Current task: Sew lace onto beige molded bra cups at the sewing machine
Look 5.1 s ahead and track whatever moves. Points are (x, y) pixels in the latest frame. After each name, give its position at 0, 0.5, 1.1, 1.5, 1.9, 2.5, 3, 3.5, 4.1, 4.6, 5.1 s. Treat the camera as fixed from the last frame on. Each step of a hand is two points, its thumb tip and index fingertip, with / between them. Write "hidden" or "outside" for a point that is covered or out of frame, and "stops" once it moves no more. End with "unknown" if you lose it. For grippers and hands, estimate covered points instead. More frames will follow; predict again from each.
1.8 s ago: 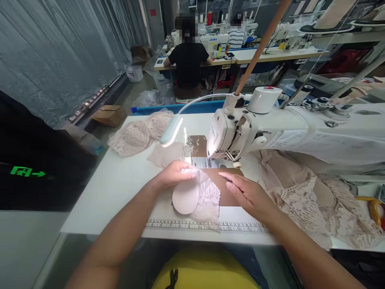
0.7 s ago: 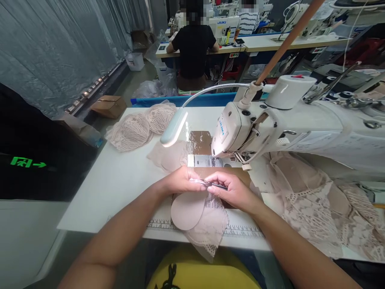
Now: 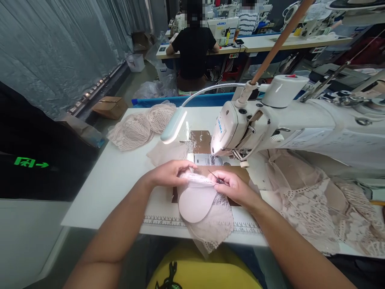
beige molded bra cup with lace: (203, 209) (209, 214) (204, 225) (207, 226) (209, 226) (236, 215) (229, 210) stops
beige molded bra cup with lace: (168, 153) (168, 153) (168, 153) (168, 153) (168, 153) (180, 182) (177, 192) (184, 201) (185, 201) (184, 201) (178, 197)
black thread snips: (219, 180) (223, 183) (221, 180) (221, 185) (221, 190) (235, 186) (211, 176) hidden hidden hidden (211, 186)
left hand: (190, 183)/(199, 170) (188, 183)/(186, 180) (204, 185)/(202, 187) (209, 189)/(207, 191) (196, 177)/(191, 182) (189, 163)/(188, 166) (190, 172)/(194, 160) (201, 182)/(200, 183) (202, 182)/(197, 184) (204, 184)/(196, 185) (181, 181)/(188, 173)
right hand: (212, 185)/(215, 186) (212, 185)/(216, 190) (217, 181)/(212, 178) (207, 185)/(204, 187) (209, 194)/(206, 178) (231, 188)/(225, 190) (201, 176)/(203, 182) (209, 173)/(204, 171) (204, 177)/(201, 180) (203, 174)/(203, 178) (202, 185)/(207, 193)

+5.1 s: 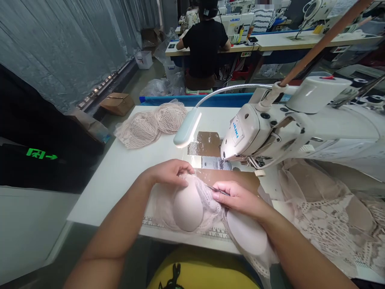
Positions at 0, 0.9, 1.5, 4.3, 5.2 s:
beige molded bra cup with lace: (249, 235) (249, 235) (249, 235) hidden (172, 116)
beige molded bra cup with lace: (188, 206) (193, 207) (195, 208) (129, 133) (136, 130)
black thread snips: (220, 192) (218, 174) (218, 184) hidden (334, 209)
left hand: (188, 185)/(196, 176) (209, 186)/(209, 186) (213, 185)/(206, 188) (146, 138)/(142, 133) (172, 178)/(175, 165)
right hand: (211, 191)/(215, 199) (219, 176)/(211, 171) (211, 183)/(209, 182) unknown

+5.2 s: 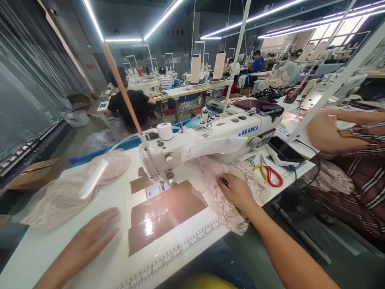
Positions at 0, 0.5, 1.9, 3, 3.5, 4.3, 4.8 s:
black thread snips: (224, 181) (230, 203) (200, 182) (193, 197) (190, 206) hidden hidden
beige molded bra cup with lace: (227, 201) (221, 206) outside (98, 274) (119, 261) (118, 277) (123, 272)
beige molded bra cup with lace: hidden (204, 184) (111, 248) (116, 208) (112, 209) (125, 213) (125, 213)
left hand: (114, 229)/(117, 213) (185, 199)/(192, 195) outside (87, 241)/(96, 230) (111, 232)/(124, 216) (122, 255)/(133, 242) (125, 247)/(138, 232)
right hand: (221, 180)/(222, 180) (219, 203)/(220, 205) (199, 181)/(193, 176) (190, 200)/(184, 194) (190, 206)/(184, 203) (126, 241)/(131, 248) (154, 225)/(154, 226)

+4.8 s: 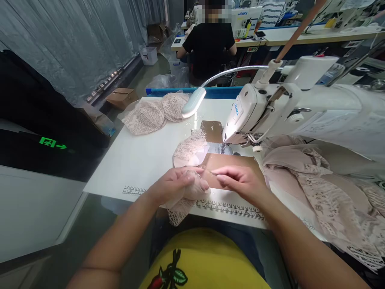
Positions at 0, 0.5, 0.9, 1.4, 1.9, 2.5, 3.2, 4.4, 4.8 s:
beige molded bra cup with lace: (188, 191) (208, 196) (208, 200) (239, 194) (272, 187) (218, 221) (226, 225) (217, 205) (218, 190)
beige molded bra cup with lace: (191, 151) (191, 151) (191, 151) (183, 153) (144, 152) stops
left hand: (194, 176)/(203, 172) (200, 169)/(208, 163) (201, 174)/(211, 170) (187, 173)/(191, 162) (176, 189)/(177, 160) (205, 212)/(214, 202) (219, 221)/(223, 176) unknown
right hand: (220, 176)/(215, 176) (216, 196)/(212, 194) (251, 196)/(252, 197) unknown

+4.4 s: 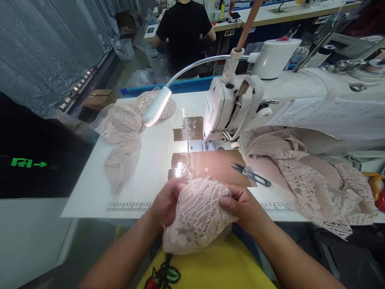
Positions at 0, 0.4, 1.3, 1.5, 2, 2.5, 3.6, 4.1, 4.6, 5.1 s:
beige molded bra cup with lace: (199, 213) (200, 195) (187, 210) (187, 209) (189, 211) (194, 212) hidden (192, 153) (195, 162) (194, 152)
right hand: (219, 199)/(216, 203) (214, 187)/(211, 188) (197, 200)/(202, 207) (196, 196)/(202, 204) (196, 195)/(201, 201) (202, 192)/(202, 192) (237, 161)/(232, 163) (215, 164)/(209, 167) (222, 161)/(208, 159) (221, 159)/(209, 156)

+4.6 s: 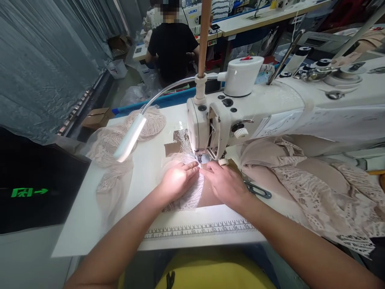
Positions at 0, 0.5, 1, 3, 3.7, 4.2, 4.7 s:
beige molded bra cup with lace: (185, 183) (184, 171) (183, 166) (119, 189) (121, 193) stops
beige molded bra cup with lace: (112, 190) (112, 190) (112, 190) (298, 194) (209, 228) (199, 221) (194, 208)
left hand: (198, 174)/(201, 169) (198, 168)/(202, 163) (194, 165)/(198, 159) (155, 211)/(149, 184) (176, 278)/(195, 202) (175, 235)/(183, 224) (162, 204)/(175, 195)
right hand: (216, 175)/(202, 173) (215, 172)/(203, 170) (215, 173)/(202, 169) (228, 220)/(226, 223) (196, 222)/(198, 223) (204, 221)/(211, 215) unknown

